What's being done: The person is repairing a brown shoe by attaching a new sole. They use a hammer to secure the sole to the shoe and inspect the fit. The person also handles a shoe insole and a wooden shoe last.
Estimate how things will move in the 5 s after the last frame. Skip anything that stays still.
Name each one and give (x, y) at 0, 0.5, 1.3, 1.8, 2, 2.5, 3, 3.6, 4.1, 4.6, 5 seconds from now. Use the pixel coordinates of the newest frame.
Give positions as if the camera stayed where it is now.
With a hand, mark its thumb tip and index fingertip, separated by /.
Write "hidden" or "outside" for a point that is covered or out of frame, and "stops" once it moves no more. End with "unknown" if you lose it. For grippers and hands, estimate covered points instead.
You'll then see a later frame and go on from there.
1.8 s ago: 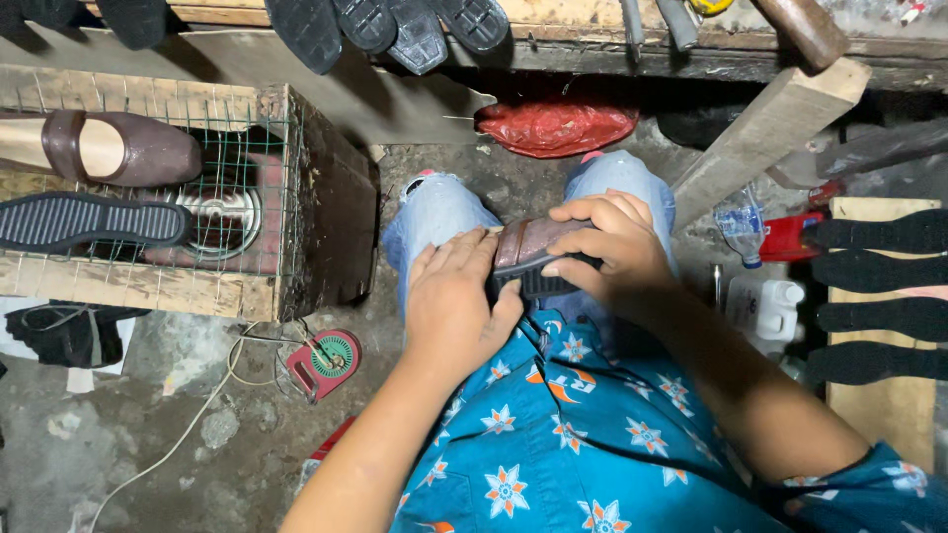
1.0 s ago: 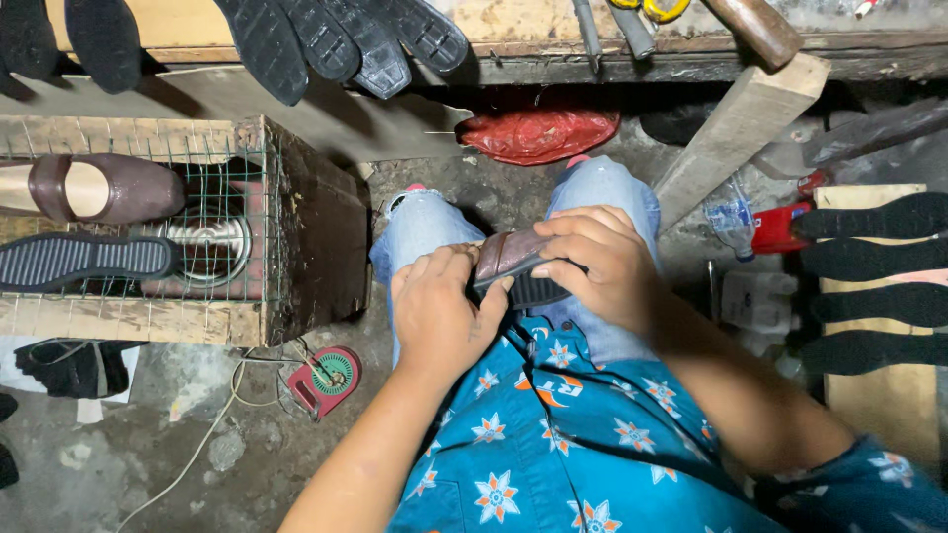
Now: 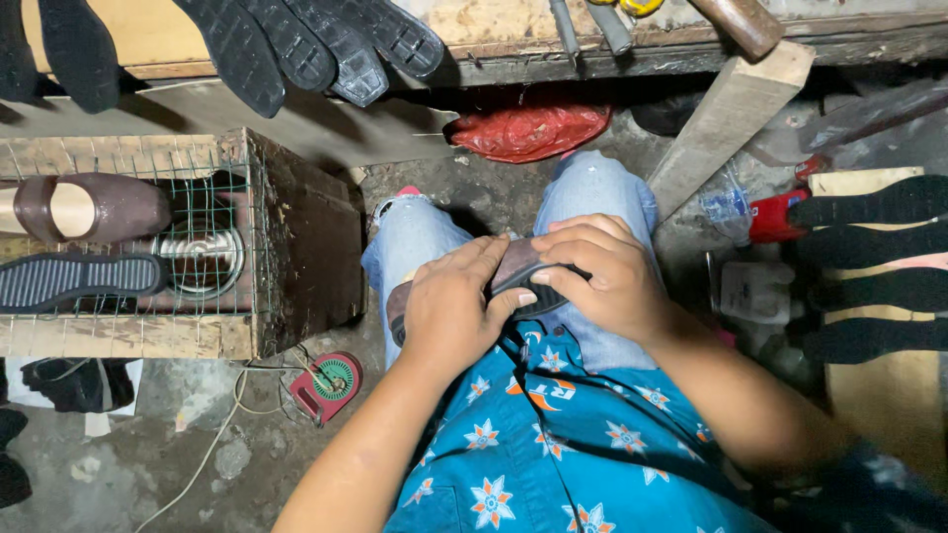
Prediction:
brown shoe with black sole on a wooden last: (496, 277) (511, 281) (513, 278) (516, 282) (511, 284) (508, 285) (521, 272) (419, 282) (405, 303) (370, 325) (347, 337)
left hand: (530, 301)/(505, 236) (557, 299)/(531, 239) (578, 296)/(557, 241) (582, 296)/(558, 243) (590, 294)/(570, 247) (593, 294)/(575, 249) (555, 318)/(524, 259) (443, 310)/(409, 250) (434, 335)/(392, 279) (378, 362)/(331, 295) (365, 376)/(314, 336)
right hand: (542, 278)/(549, 263) (567, 283)/(567, 245) (581, 280)/(585, 242) (582, 274)/(596, 248) (584, 278)/(598, 243) (592, 277)/(605, 249) (568, 313)/(582, 263) (451, 293)/(450, 265) (437, 313)/(446, 291) (401, 350)/(403, 288) (390, 363)/(396, 332)

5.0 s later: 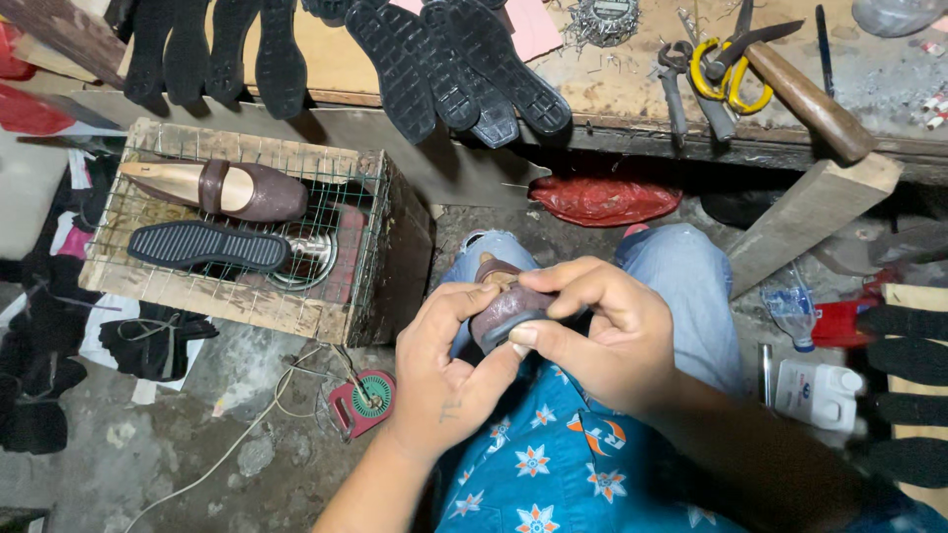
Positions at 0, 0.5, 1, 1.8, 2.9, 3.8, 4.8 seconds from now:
brown shoe with black sole on a wooden last: (508, 303) (571, 282) (594, 281) (628, 267) (654, 284) (574, 293) (567, 293)
left hand: (518, 338)/(493, 293) (534, 303)/(505, 274) (554, 311)/(537, 267) (590, 301)/(577, 255) (616, 334)/(609, 277) (492, 311)/(494, 287) (537, 309)/(535, 281)
right hand: (529, 338)/(549, 307) (583, 315)/(595, 253) (579, 302)/(591, 287) (606, 294)/(603, 263) (622, 316)/(654, 290) (563, 325)/(560, 286) (572, 314)/(577, 267)

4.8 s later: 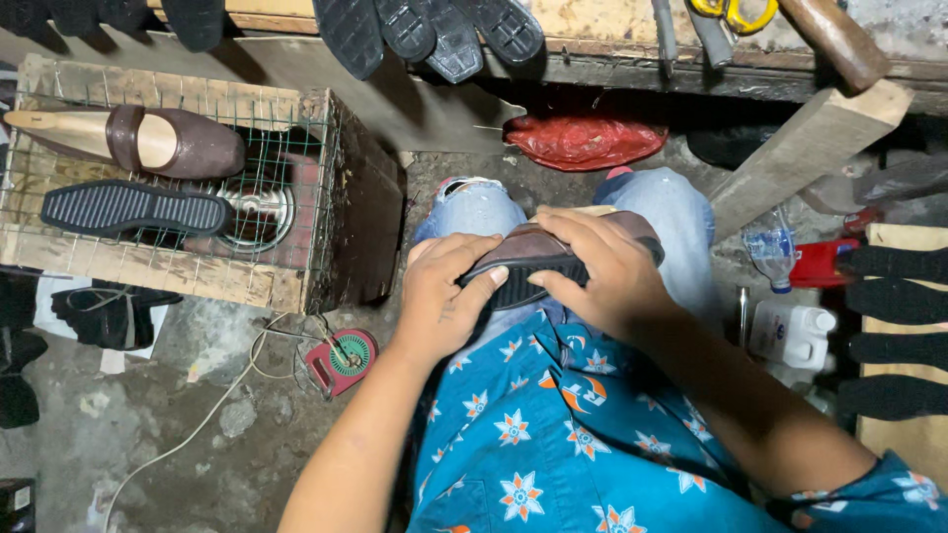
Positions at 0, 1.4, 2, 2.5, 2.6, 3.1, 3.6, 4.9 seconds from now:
brown shoe with black sole on a wooden last: (536, 256) (540, 247) (552, 241) (553, 242) (554, 242) (556, 244) (552, 245) (545, 246)
left hand: (502, 275)/(500, 244) (531, 256)/(512, 234) (538, 246)/(520, 232) (540, 257)/(517, 236) (544, 261)/(521, 235) (584, 274)/(556, 222) (591, 258)/(559, 226) (571, 255)/(551, 230)
right hand: (542, 279)/(547, 227) (560, 252)/(574, 244) (576, 259)/(588, 220) (574, 253)/(597, 225) (576, 257)/(601, 213) (614, 267)/(625, 218) (608, 260)/(621, 234) (588, 265)/(585, 210)

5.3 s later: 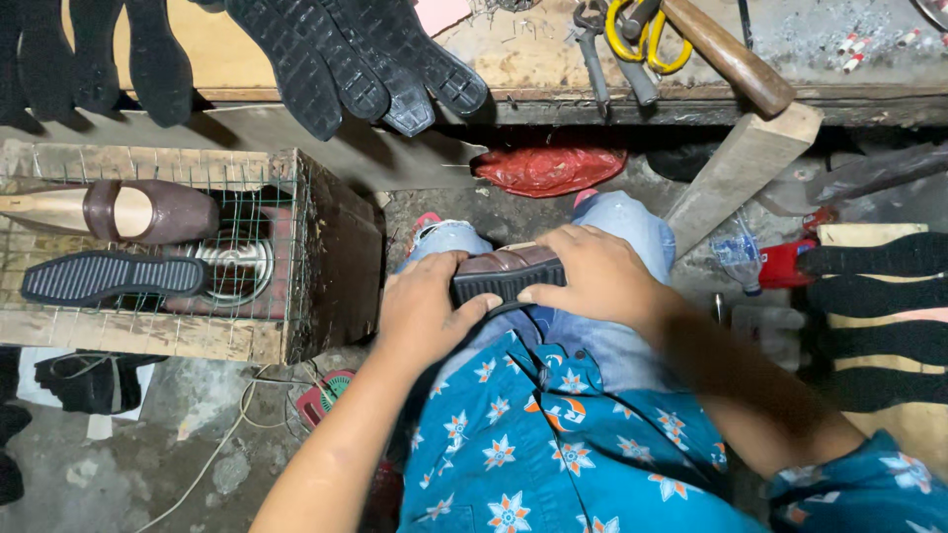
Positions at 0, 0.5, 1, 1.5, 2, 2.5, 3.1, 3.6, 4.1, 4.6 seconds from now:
brown shoe with black sole on a wooden last: (507, 275) (496, 278) (469, 278) (521, 261) (516, 262) (508, 258) (521, 252) (522, 255) (515, 260) (523, 254)
hammer with wooden handle: (718, 47) (718, 47) (718, 47) (718, 47) (718, 47) (718, 47) (720, 74) (581, 296) (582, 288) (689, 310)
left hand: (495, 302)/(469, 259) (468, 310)/(441, 275) (434, 277)/(394, 239) (473, 346)/(466, 263) (470, 309)/(467, 252) (452, 281)/(421, 255) (459, 245)/(455, 241) (457, 246)/(455, 243) stops
right hand: (531, 300)/(540, 248) (513, 303)/(518, 241) (496, 281)/(498, 238) (553, 258)/(580, 198) (544, 284)/(560, 212) (571, 260)/(561, 214) (707, 117)/(740, 78) (590, 326)/(596, 296) (577, 321)/(593, 304) (644, 315)/(654, 298)

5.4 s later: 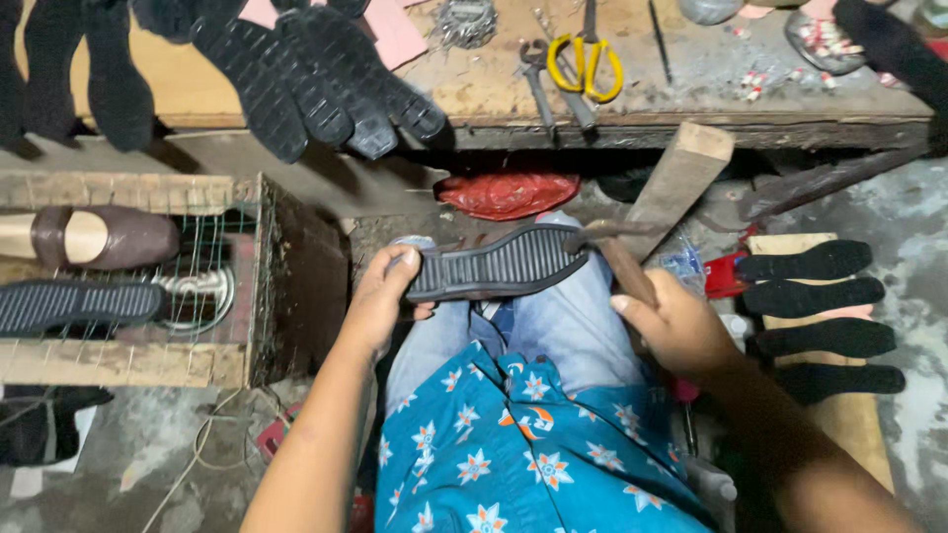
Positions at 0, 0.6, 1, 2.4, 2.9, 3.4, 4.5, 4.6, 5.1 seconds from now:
brown shoe with black sole on a wooden last: (492, 262) (465, 271) (404, 297) (428, 326) (424, 321) (429, 320) (438, 305) (436, 305) (372, 276)
hammer with wooden handle: (625, 266) (541, 246) (533, 287) (499, 329) (448, 252) (488, 303) (477, 218) (482, 206) (467, 265)
left hand: (412, 257)/(420, 257) (431, 325)/(398, 245) (323, 244)/(335, 210) (394, 265)/(395, 249) (404, 261)/(398, 258) (405, 257)/(398, 254) (421, 253)/(421, 248) (421, 251)/(423, 242) (404, 323)/(360, 239)
right hand: (618, 310)/(631, 299) (544, 262)/(553, 230) (536, 320)/(523, 291) (475, 352)/(493, 349) (441, 292)/(453, 289) (470, 313)/(482, 307) (473, 231)/(483, 239) (468, 229)/(480, 241) (487, 279)/(508, 275)

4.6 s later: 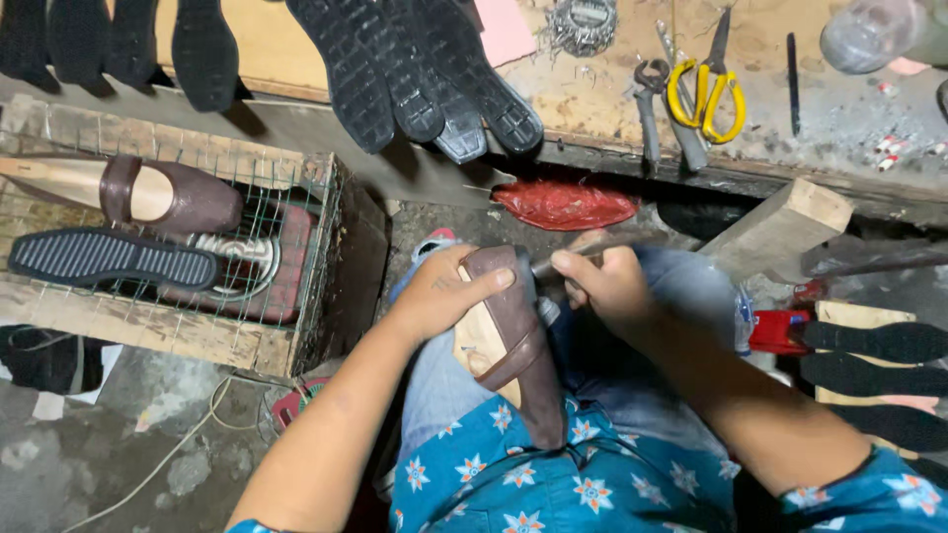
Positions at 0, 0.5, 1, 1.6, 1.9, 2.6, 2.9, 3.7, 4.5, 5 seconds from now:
brown shoe with black sole on a wooden last: (511, 341) (497, 340) (535, 418) (476, 400) (470, 294) (474, 273) (473, 270) (477, 269) (459, 276) (461, 359)
hammer with wooden handle: (595, 255) (635, 349) (643, 411) (562, 463) (571, 392) (557, 383) (556, 363) (560, 340) (550, 349) (569, 389)
left hand: (507, 281)/(505, 267) (524, 400)/(491, 297) (551, 458)/(524, 399) (450, 383)/(472, 393) (459, 321)/(444, 292) (459, 304)/(423, 275) (456, 301)/(438, 268) (451, 299)/(433, 264) (460, 328)/(408, 285) (407, 275)/(434, 267)
right hand: (556, 262)/(566, 277) (618, 360)/(634, 353) (625, 406)/(621, 409) (516, 488)/(524, 479) (520, 402)/(534, 403) (505, 394)/(528, 395) (506, 369)/(527, 376) (515, 346)/(534, 351) (505, 371)/(516, 322) (542, 402)/(528, 385)

